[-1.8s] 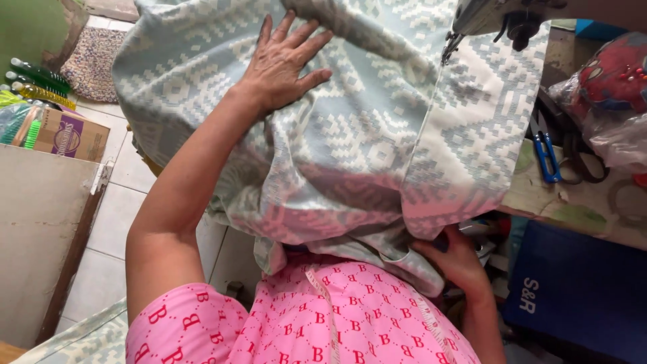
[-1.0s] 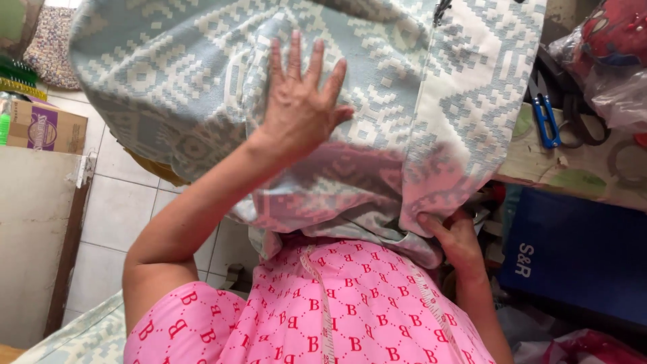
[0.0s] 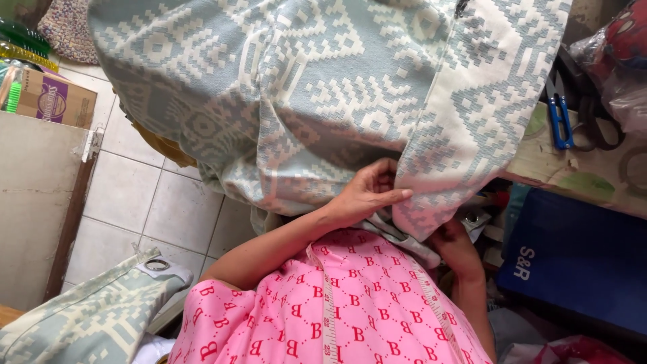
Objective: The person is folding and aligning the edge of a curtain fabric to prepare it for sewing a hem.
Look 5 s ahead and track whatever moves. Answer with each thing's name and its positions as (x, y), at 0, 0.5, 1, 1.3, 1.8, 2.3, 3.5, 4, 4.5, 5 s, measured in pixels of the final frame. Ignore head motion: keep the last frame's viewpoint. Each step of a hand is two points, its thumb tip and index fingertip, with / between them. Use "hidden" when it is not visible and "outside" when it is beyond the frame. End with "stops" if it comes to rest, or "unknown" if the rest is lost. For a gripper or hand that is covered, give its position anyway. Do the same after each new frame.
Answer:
pale blue and white patterned curtain fabric: (323, 101) (320, 101) (321, 100) (321, 98) (321, 94) (342, 90) (353, 84) (338, 86) (321, 90) (324, 94)
left hand: (416, 192)/(410, 176) (401, 203)/(387, 200) (396, 201)/(390, 193) (408, 193)/(421, 159) (396, 183)/(404, 161) (388, 180)/(387, 178) (376, 135)/(381, 120) (383, 145)/(376, 150) (419, 115)/(430, 116) (420, 121)/(426, 120)
right hand: (422, 228)/(423, 210) (443, 206)/(440, 192) (440, 207)/(449, 188) (411, 221)/(421, 201) (441, 212)/(452, 189) (441, 201)/(465, 195) (480, 179)/(478, 177) (488, 185)/(489, 184) (490, 181)/(490, 183) (495, 182)/(492, 183)

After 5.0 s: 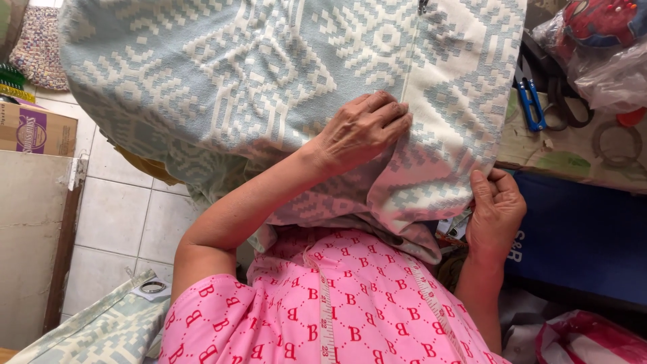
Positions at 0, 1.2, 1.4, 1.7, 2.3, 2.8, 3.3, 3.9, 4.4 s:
left hand: (401, 119)/(406, 117) (399, 125)/(406, 123) (394, 124)/(399, 128) (394, 126)/(398, 128) (393, 131)/(399, 126) (395, 130)/(398, 128) (401, 131)/(405, 127) stops

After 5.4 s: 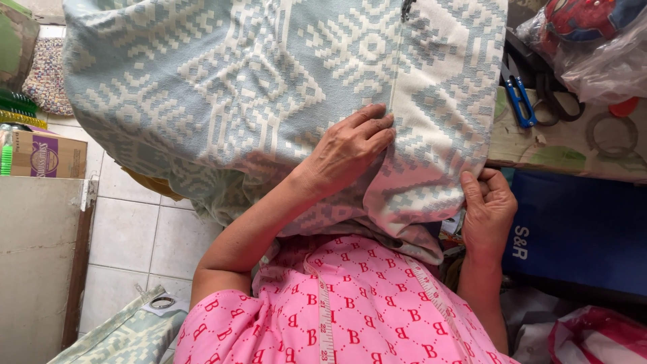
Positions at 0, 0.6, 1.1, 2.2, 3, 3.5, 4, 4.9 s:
pale blue and white patterned curtain fabric: (293, 113) (292, 98) (299, 88) (322, 83) (347, 75) (331, 72) (316, 63) (315, 59)
left hand: (389, 137)/(394, 132) (390, 141)/(395, 134) (393, 141)/(402, 132) (397, 139)/(405, 131) (399, 132)/(407, 125) (399, 126)/(404, 123) (388, 112)/(395, 105) (381, 107)/(392, 98)
right hand: (466, 173)/(466, 176) (466, 174)/(466, 176) (464, 175)/(461, 177) (466, 177)/(463, 179) (440, 134)/(464, 101) (460, 75)/(450, 55) (412, 93)/(408, 53) (416, 84)/(409, 54)

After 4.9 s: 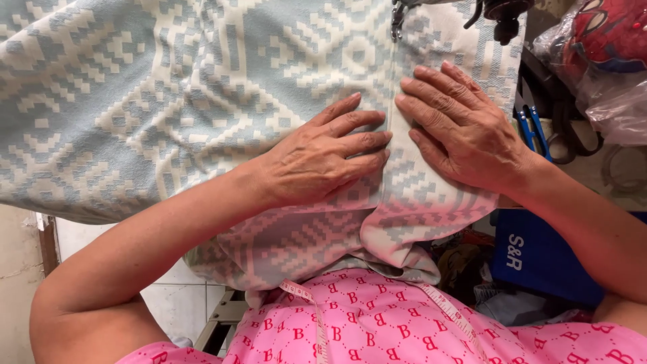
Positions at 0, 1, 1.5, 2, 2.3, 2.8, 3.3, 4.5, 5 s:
pale blue and white patterned curtain fabric: (278, 116) (268, 103) (241, 117) (302, 192) (277, 185) (290, 198) (307, 197) (318, 185) (275, 185)
left hand: (371, 167)/(384, 157) (374, 131)/(386, 121) (365, 116)/(374, 108) (326, 130)/(336, 95) (259, 154)/(239, 96) (261, 118)/(270, 81) (418, 266)/(402, 242) (383, 252)/(381, 254) (356, 228)/(358, 221)
right hand: (410, 130)/(398, 98) (419, 88)/(406, 60) (412, 63)/(398, 41) unknown

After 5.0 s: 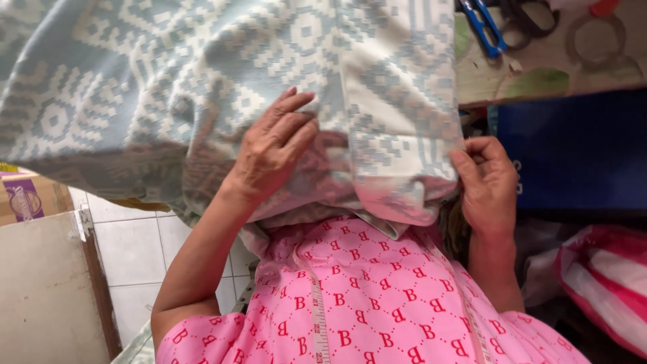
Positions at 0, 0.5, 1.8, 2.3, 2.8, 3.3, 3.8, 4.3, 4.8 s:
pale blue and white patterned curtain fabric: (243, 101) (237, 108) (233, 62) (229, 41) (219, 37) (215, 33) (208, 36) (202, 46) (247, 111)
left hand: (317, 126)/(321, 123) (340, 121)/(346, 109) (335, 101)/(344, 98) (322, 85)/(335, 82) (316, 71)/(327, 57) (311, 48)/(323, 36) (308, 38)/(321, 24) (310, 25)/(320, 16) (228, 83)/(220, 35)
right hand: (458, 149)/(461, 146) (451, 148)/(457, 149) (342, 39)/outside (345, 36)/(333, 11) (340, 9)/outside outside outside outside (432, 83)/(416, 62)

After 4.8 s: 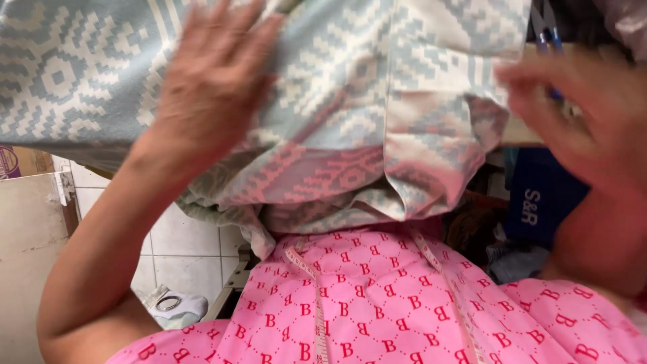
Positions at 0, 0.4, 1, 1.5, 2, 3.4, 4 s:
pale blue and white patterned curtain fabric: (293, 106) (285, 121) (310, 130) (305, 132) (291, 124) (335, 108) (346, 103)
left hand: (276, 71)/(278, 15) (211, 57)/(203, 63) unknown
right hand: (510, 103)/(497, 77) (391, 219)/(374, 199) (392, 190)/(388, 171) (453, 232)/(455, 209) (470, 259)/(466, 191) (446, 178)/(471, 160) (474, 163)/(474, 156)

